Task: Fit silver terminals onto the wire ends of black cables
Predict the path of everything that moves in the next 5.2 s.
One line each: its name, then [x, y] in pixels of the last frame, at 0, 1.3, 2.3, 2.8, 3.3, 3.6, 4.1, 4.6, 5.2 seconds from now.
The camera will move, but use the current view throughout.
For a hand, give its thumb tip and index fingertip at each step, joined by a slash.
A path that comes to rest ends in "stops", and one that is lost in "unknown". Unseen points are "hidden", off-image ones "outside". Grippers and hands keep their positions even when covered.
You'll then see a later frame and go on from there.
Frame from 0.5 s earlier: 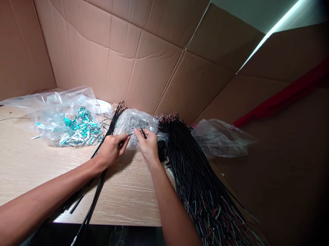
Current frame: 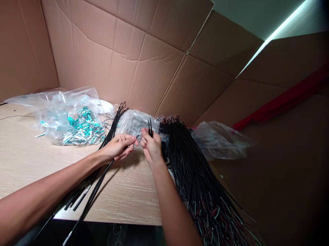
small black snips: [150, 128] [151, 121] [151, 128] [151, 131] [145, 135] [142, 136] [142, 136] [143, 135] [144, 129]
black cable: [94, 191] [96, 192] [104, 188] [109, 187] [110, 186] [107, 185] [97, 187] [94, 184] [90, 185]
left hand: [137, 137]/[138, 147] [135, 136]/[136, 143] [135, 141]/[135, 148] [137, 143]/[139, 138] [134, 135]/[135, 143] [132, 135]/[132, 144] [133, 137]/[131, 144] [132, 137]/[128, 143] [131, 131]/[125, 139]
right hand: [141, 128]/[146, 135] [143, 116]/[141, 118] unknown

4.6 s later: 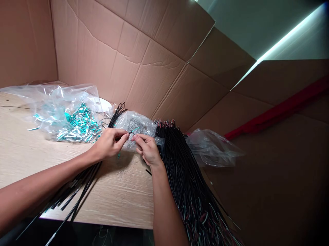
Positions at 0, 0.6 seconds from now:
right hand: [134, 135]/[131, 141] [142, 131]/[136, 138]

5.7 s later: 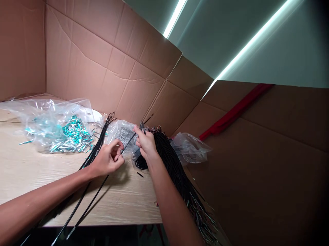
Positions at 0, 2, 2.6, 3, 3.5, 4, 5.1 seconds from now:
small black snips: hidden [154, 148] [132, 139] [136, 138] [134, 138] [134, 139] [129, 143]
black cable: [101, 187] [104, 186] [104, 187] [104, 185] [104, 184] [101, 184] [94, 188]
left hand: [123, 158]/[123, 151] [122, 148]/[126, 148] [123, 144]/[123, 147] [122, 141]/[121, 145] [124, 145]/[124, 150] [124, 143]/[122, 150] [120, 146]/[119, 153]

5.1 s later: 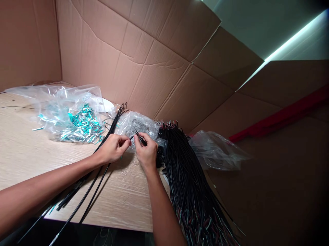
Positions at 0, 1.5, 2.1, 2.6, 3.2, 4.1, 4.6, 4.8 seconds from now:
small black snips: [141, 139] hidden [139, 138] [139, 139] [138, 139] [140, 137] [150, 136] [149, 136]
black cable: [99, 186] [87, 186] [85, 186] [87, 187] [87, 187] [86, 189] stops
left hand: [130, 142]/[129, 149] [131, 138]/[131, 143] [131, 135]/[132, 141] [131, 135]/[132, 144] [130, 135]/[129, 144] [131, 135]/[129, 144] [133, 138]/[133, 146] [133, 141]/[133, 148]

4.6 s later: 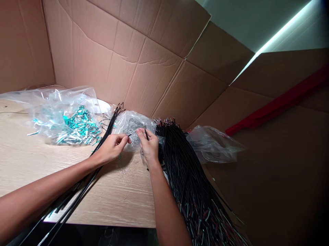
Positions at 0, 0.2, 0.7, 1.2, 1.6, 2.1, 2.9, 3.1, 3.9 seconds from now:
small black snips: [147, 134] [146, 134] [137, 136] [138, 137] [136, 138] [141, 138] [137, 138] stops
left hand: [130, 137]/[131, 145] [130, 140]/[131, 147] [128, 139]/[127, 146] [126, 131]/[127, 139] [127, 132]/[127, 141] [128, 134]/[129, 141] unknown
right hand: [138, 130]/[137, 131] [137, 130]/[137, 131] [131, 135]/[130, 136] [134, 135]/[134, 138] [130, 135]/[130, 141] [135, 133]/[134, 141] [131, 135]/[131, 142] [133, 134]/[134, 141] [132, 135]/[132, 141]

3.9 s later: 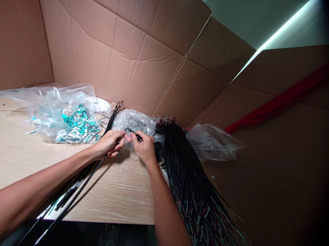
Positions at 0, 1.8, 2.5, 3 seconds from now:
small black snips: [136, 136] [137, 136] [141, 128] [141, 131]
left hand: [126, 130]/[130, 140] [126, 136]/[125, 141] [131, 134]/[129, 141] [130, 139]/[127, 143]
right hand: [131, 134]/[131, 140] [131, 131]/[130, 139] [140, 127]/[137, 134] [131, 130]/[134, 134]

